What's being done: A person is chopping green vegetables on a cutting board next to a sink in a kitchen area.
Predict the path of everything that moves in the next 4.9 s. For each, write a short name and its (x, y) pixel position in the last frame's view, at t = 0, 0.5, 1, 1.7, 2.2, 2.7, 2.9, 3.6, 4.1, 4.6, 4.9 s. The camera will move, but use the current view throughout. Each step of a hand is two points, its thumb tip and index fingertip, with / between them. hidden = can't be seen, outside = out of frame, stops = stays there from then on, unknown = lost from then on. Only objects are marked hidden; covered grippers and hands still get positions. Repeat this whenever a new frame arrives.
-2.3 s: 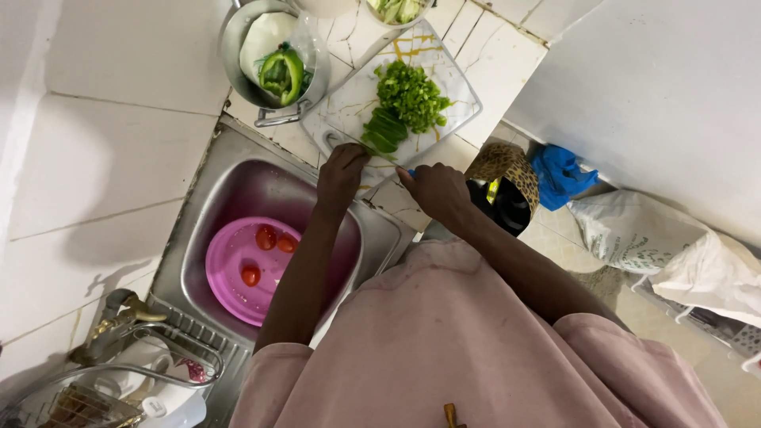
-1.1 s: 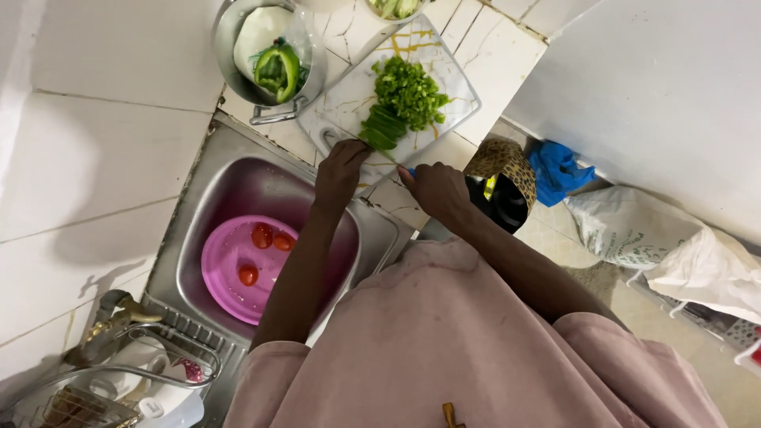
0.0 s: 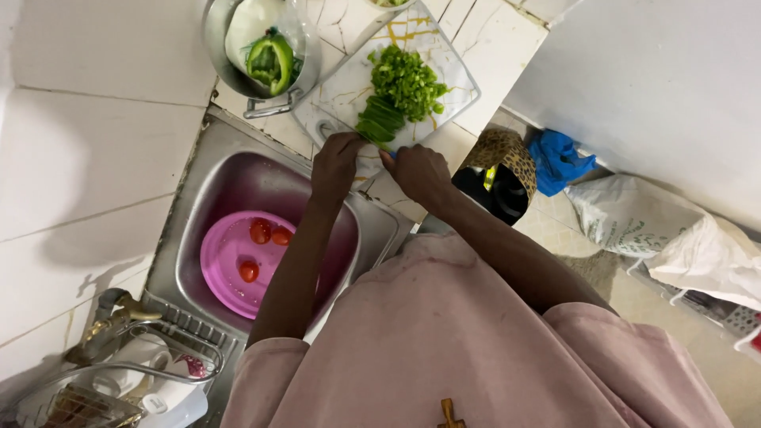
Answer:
kitchen knife with blue handle: (369, 140) (374, 137) (429, 151) (365, 126) (394, 117) (367, 105) (377, 104) (404, 131) (381, 111) (384, 111) (409, 129)
bunch of green pepper strips: (379, 121) (382, 120) (385, 121) (379, 121) (386, 120) (376, 115) (374, 117) (375, 109) stops
left hand: (357, 144)/(363, 142) (363, 146)/(365, 139) (376, 139)/(388, 114) (376, 143)/(365, 114) (386, 150)/(386, 115) (382, 135)/(375, 113) (388, 141)/(365, 109) (391, 134)/(377, 108) (381, 121)/(377, 110) stops
right hand: (376, 154)/(406, 175) (387, 151)/(420, 179) (432, 168)/(449, 195) (388, 149)/(397, 143) (394, 143)/(403, 130) (382, 129)/(386, 106) (385, 124)/(393, 107) (415, 154)/(421, 153) (393, 128)/(412, 149) (393, 126)/(410, 154) (421, 143)/(440, 167)

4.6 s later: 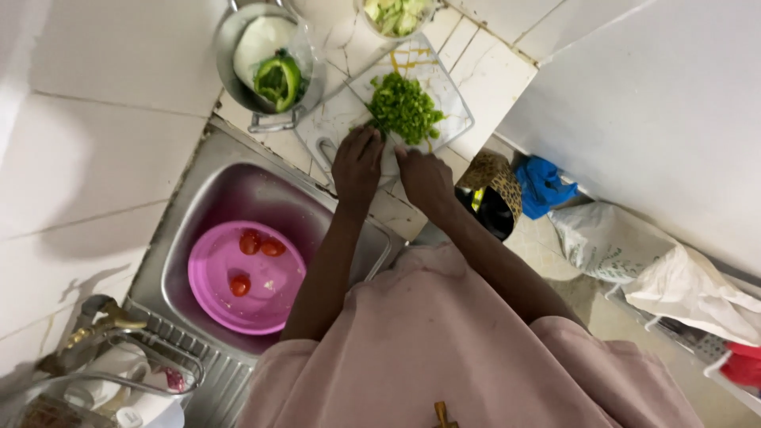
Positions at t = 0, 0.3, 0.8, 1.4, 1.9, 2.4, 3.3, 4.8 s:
kitchen knife with blue handle: (385, 133) (408, 151) (392, 144) (383, 131) (405, 156) (393, 154) (400, 153) (401, 159)
left hand: (382, 141)/(377, 134) (382, 141)/(377, 132) (387, 136)/(378, 128) (383, 135)/(371, 131) (386, 148)/(374, 133) (378, 138)/(355, 128) (377, 145)/(359, 132) (380, 153)/(367, 131)
right hand: (393, 148)/(408, 175) (419, 165)/(435, 188) (404, 162)/(420, 185) (387, 143)/(402, 168) (415, 173)/(436, 195) (404, 171)/(421, 194) (408, 170)/(428, 191) (412, 171)/(428, 194)

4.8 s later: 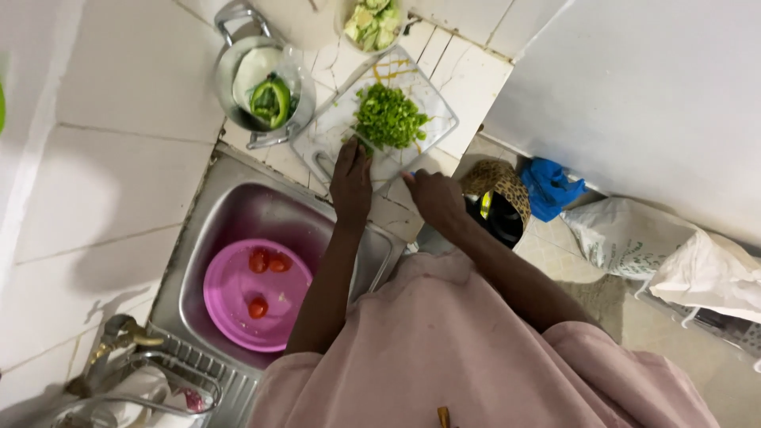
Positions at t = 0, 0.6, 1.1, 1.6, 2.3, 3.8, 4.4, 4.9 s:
kitchen knife with blue handle: (391, 160) (364, 146) (391, 166) (380, 170) (380, 168) (380, 157) (389, 164) (365, 144)
right hand: (402, 170)/(422, 192) (371, 158)/(393, 183) (401, 176)/(424, 194) (395, 178)/(416, 200) (388, 178)/(414, 198) (383, 169)/(408, 193) (397, 172)/(420, 193) (373, 160)/(396, 182)

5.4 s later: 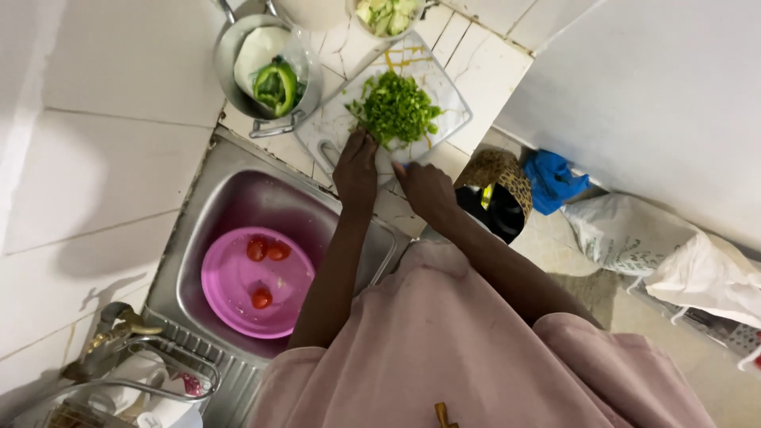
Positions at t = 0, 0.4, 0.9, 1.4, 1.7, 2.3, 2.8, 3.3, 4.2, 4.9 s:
kitchen knife with blue handle: (383, 147) (394, 156) (373, 138) (377, 145) (398, 159) (389, 163) (386, 159) (400, 164) (375, 151) (402, 162)
right hand: (388, 163)/(414, 187) (405, 168)/(426, 192) (381, 157)/(403, 180) (381, 162)/(404, 188) (410, 169)/(433, 190) (396, 173)/(420, 198) (393, 172)/(416, 198) (411, 173)/(434, 194) (382, 169)/(405, 193) (411, 171)/(433, 194)

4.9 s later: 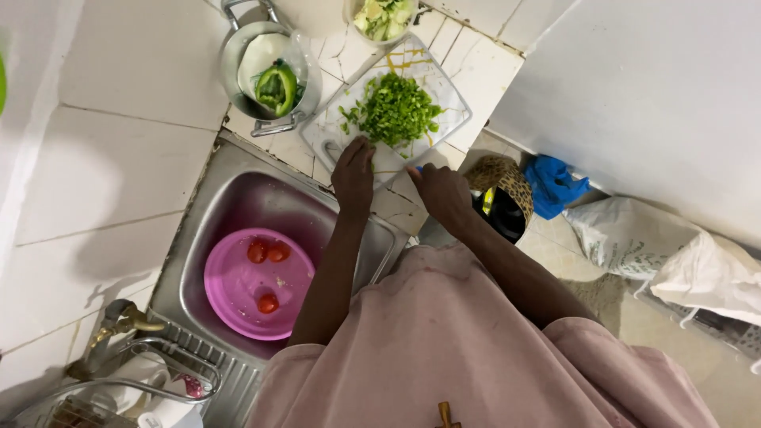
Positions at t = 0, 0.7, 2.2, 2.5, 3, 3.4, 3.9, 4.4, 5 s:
kitchen knife with blue handle: (398, 156) (389, 160) (379, 146) (387, 161) (387, 157) (385, 156) (390, 161) (377, 150) (392, 169)
right hand: (407, 163)/(430, 187) (394, 171)/(414, 195) (384, 161)/(406, 186) (395, 174)/(417, 198) (396, 170)/(417, 195) (390, 167)/(414, 193) (398, 175)/(420, 199) (381, 162)/(403, 189) (400, 181)/(422, 204)

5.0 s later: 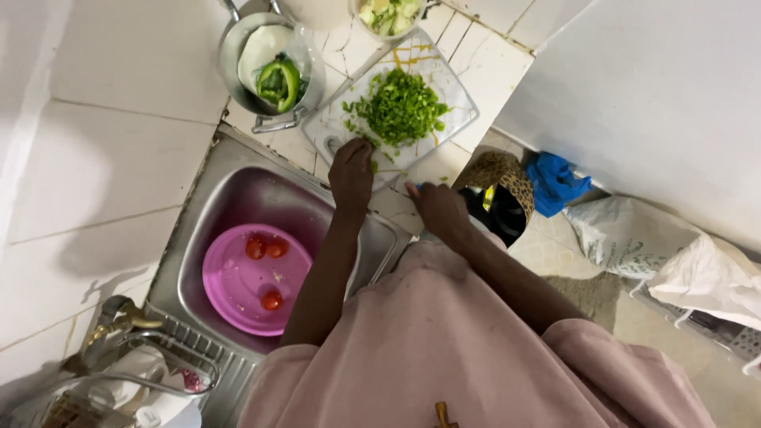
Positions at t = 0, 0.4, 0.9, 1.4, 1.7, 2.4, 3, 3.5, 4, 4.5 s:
kitchen knife with blue handle: (397, 170) (387, 159) (400, 160) (401, 171) (397, 165) (388, 159) (399, 164) (402, 170) (419, 135) (431, 136)
left hand: (368, 150)/(366, 145) (365, 150)/(364, 145) (368, 152)/(366, 144) (365, 164)/(359, 155) (370, 147)/(368, 142) (364, 145)/(364, 142) (357, 147)/(356, 142) (362, 144)/(355, 145) (378, 134)/(375, 119) (363, 112)/(371, 98)
right hand: (405, 183)/(427, 206) (395, 172)/(415, 198) (408, 171)/(431, 189) (410, 185)/(431, 209) (403, 174)/(425, 198) (396, 173)/(418, 192) (408, 177)/(432, 198) (409, 182)/(433, 200) (429, 167)/(446, 174) (440, 170)/(452, 170)

